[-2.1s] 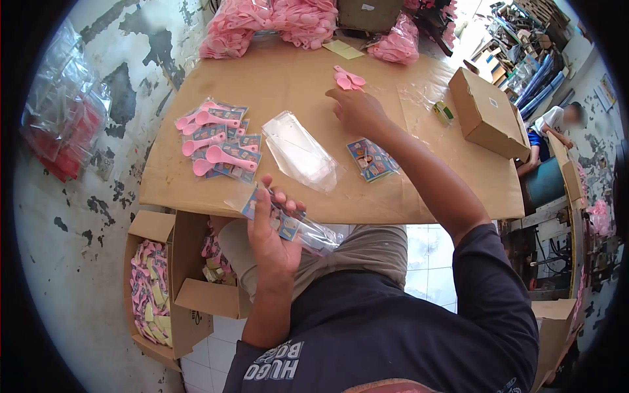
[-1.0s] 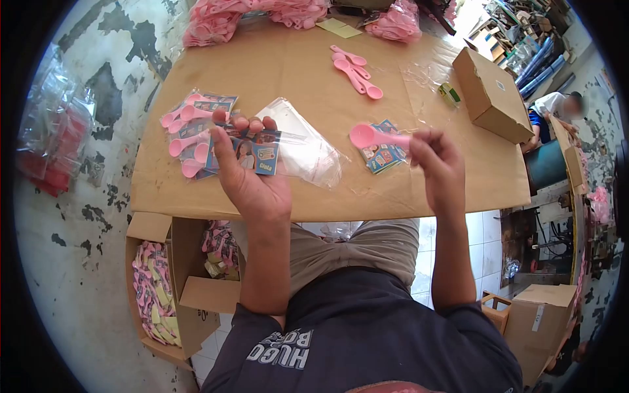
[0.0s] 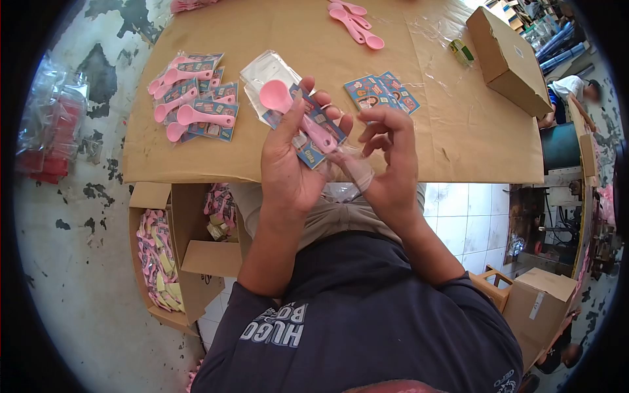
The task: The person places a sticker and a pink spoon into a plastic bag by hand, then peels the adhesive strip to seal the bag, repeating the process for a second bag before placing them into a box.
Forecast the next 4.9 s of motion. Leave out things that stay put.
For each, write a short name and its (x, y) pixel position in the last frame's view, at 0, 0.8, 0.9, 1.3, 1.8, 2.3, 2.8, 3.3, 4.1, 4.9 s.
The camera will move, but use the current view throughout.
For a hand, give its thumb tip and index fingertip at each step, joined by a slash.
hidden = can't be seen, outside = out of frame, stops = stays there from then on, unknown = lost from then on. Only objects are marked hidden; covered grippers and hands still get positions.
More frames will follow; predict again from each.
clear bag with blue sticker: (313, 136) (378, 139) (365, 144) (356, 158) (350, 167) (369, 177) (366, 172) (354, 177) (351, 151) (338, 164)
pink spoon: (298, 114) (404, 116) (369, 141) hidden hidden hidden hidden hidden hidden (341, 185)
left hand: (288, 100)/(307, 78) (282, 105)/(323, 89) (303, 120)/(329, 93) (355, 144)/(346, 104) (351, 165)/(344, 110) (365, 178)/(362, 120) (360, 168)/(353, 111) (354, 167)/(349, 125) (324, 139)/(327, 119) (313, 149)/(308, 135)
right hand: (342, 152)/(365, 115) (383, 150)/(386, 120) (380, 142)/(390, 97) (389, 120)/(405, 98) (369, 116)/(370, 101) (410, 97)/(420, 87) (387, 119)/(388, 103) (443, 87)/(452, 80) (373, 130)/(368, 123) (361, 150)/(354, 140)

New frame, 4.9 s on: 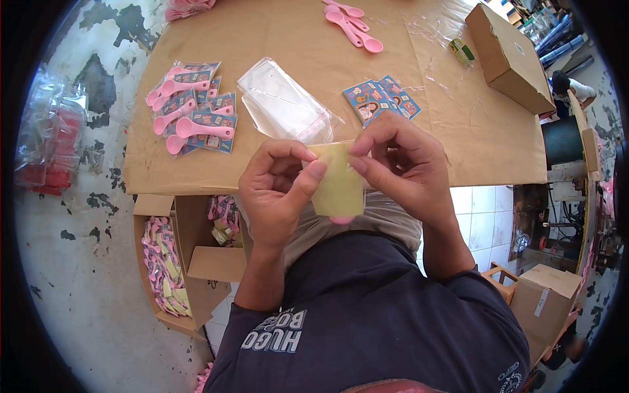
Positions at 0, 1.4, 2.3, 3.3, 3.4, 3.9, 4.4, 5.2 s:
clear bag with blue sticker: (338, 181) (174, 116) (178, 106) stops
pink spoon: (341, 201) (173, 105) stops
clear plastic bag: (287, 100) (276, 97) (271, 131) (264, 134) (266, 136) (250, 138) (290, 136) (301, 141)
blue sticker card: (365, 101) (365, 101) (371, 103) (346, 102) (325, 117) (319, 137) (334, 142) (298, 141)
left hand: (313, 163)/(307, 150) (199, 127)/(190, 103) (284, 122)/(283, 112) (281, 128)/(281, 122) (280, 129)/(280, 123) (239, 130)/(240, 117) (289, 129)/(288, 114) (313, 142)/(307, 123)
right hand: (361, 164)/(354, 153) (311, 133)/(311, 123) (378, 115)/(396, 99) (359, 110)/(357, 113) (337, 120)/(339, 124) (333, 137)/(333, 136) (346, 148)/(346, 150) (333, 137)/(342, 133)

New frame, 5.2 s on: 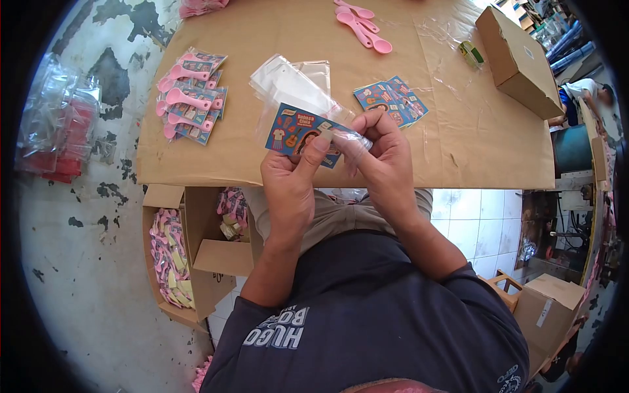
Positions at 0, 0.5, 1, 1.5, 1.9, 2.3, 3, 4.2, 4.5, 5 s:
clear plastic bag: (307, 135) (318, 153) (299, 145) (246, 145) (257, 146) (258, 143) (255, 134) (325, 174) (350, 149) (349, 164)
blue sticker card: (305, 136) (310, 149) (289, 141) (231, 143) (243, 141) (244, 139) (239, 132) (315, 151) (350, 149) (349, 168)
pink spoon: (354, 28) (354, 28) (354, 28) (354, 28) (340, 21) (330, 23) (338, 155) (311, 139) (362, 120) (353, 140)
left hand: (319, 137)/(314, 119) (300, 121)/(258, 72) (298, 121)/(265, 75) (213, 124)/(218, 101) (226, 121)/(238, 101) (229, 120)/(241, 101) (207, 121)/(221, 95) (296, 117)/(337, 104) (272, 120)/(318, 96) (354, 143)/(343, 104)
right hand: (338, 133)/(347, 129) (341, 154)/(341, 149) (324, 148)/(350, 144) (353, 99)/(362, 92) (361, 32)/(362, 18) (345, 24)/(347, 17) (375, 154)/(377, 149) (351, 152)/(327, 144) (364, 150)/(369, 103) (395, 120)/(409, 94)

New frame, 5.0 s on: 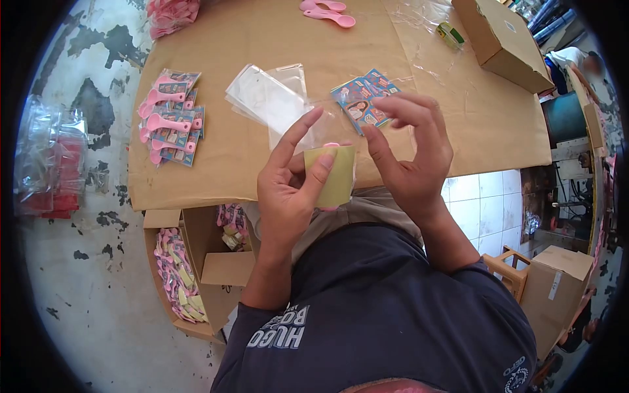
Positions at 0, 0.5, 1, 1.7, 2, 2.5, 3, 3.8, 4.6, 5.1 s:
clear plastic bag: (330, 173) (345, 187) (328, 175) (311, 174) (331, 170) (342, 181) (333, 166) hidden hidden hidden
blue sticker card: (330, 177) (345, 196) (328, 177) (311, 174) (331, 171) (342, 182) (329, 170) hidden hidden hidden
pink spoon: (331, 147) (327, 150) (324, 152) (306, 149) (324, 146) (334, 156) (326, 159) hidden hidden hidden
pile of bagged pink spoons: (172, 116) (172, 116) (172, 116) (172, 116) (172, 116) (172, 116) (172, 116) (184, 122) (155, 193) (214, 229)
left hand: (332, 150)/(317, 110) (345, 174)/(327, 120) (321, 158)/(321, 137) (300, 155)/(300, 137) (308, 155)/(308, 133) (302, 172)/(299, 161) (327, 179)/(316, 139) (201, 78)/(178, 53) (146, 160)/(138, 144) (175, 239)/(147, 227)
right hand: (372, 121)/(382, 93) (351, 121)/(350, 109) (450, 102)/(455, 104) (335, 146)/(332, 138) (352, 138)/(346, 130) (372, 149)/(364, 154) (347, 160)/(373, 122) (378, 140)/(384, 132) (354, 151)/(358, 147) (337, 161)/(340, 153)

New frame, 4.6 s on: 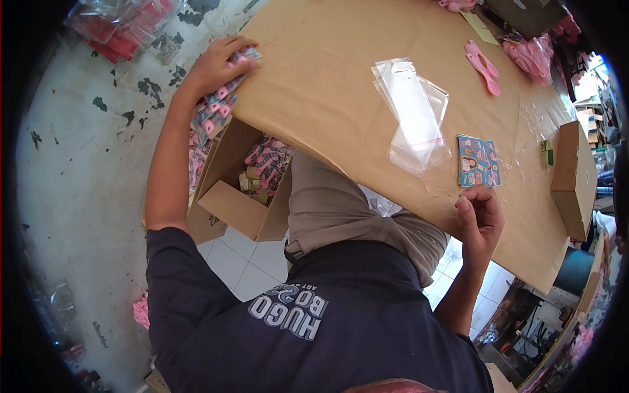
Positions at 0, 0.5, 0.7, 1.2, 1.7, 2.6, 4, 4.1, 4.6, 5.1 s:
pile of bagged pink spoons: (220, 96) (247, 165) (263, 171) stops
left hand: (251, 61)/(250, 40) (220, 152)/(197, 122) (225, 161)/(206, 138) (220, 137)/(214, 119) (398, 135)/(391, 121) (473, 199)/(480, 165) (464, 130)/(481, 120) (442, 125)/(461, 115) (414, 129)/(425, 119) (415, 129)/(424, 117)
right hand: (462, 197)/(466, 196) (446, 195)/(451, 191) (449, 197)/(453, 192) (553, 202)/(562, 192) (490, 192)/(500, 179) (489, 183)/(515, 163) (504, 209)/(518, 184) (474, 209)/(491, 178) (426, 212)/(444, 173) (504, 232)/(524, 208)

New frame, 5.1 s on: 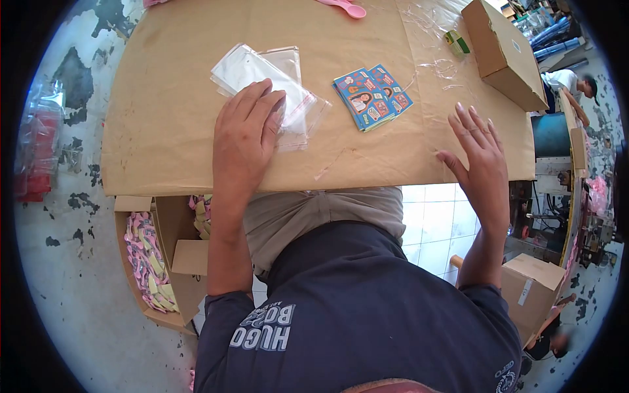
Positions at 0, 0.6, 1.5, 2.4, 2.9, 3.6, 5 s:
bunch of three pink spoons: (343, 6) (343, 6) outside (317, 15) stops
clear plastic bag: (286, 98) (286, 98) (286, 98) (253, 110) (303, 139) (251, 132) (220, 118)
left hand: (273, 110)/(277, 91) (290, 120)/(281, 88) (277, 118)/(267, 96) (197, 118)/(240, 108) (291, 117)/(303, 107) (252, 88)/(240, 96) (202, 103)/(202, 94)
right hand: (442, 152)/(453, 115) (446, 146)/(456, 128) (308, 9)/outside (291, 84)/(274, 81) (359, 136)/(346, 122) (261, 177)/(251, 132) (380, 98)/(405, 85)

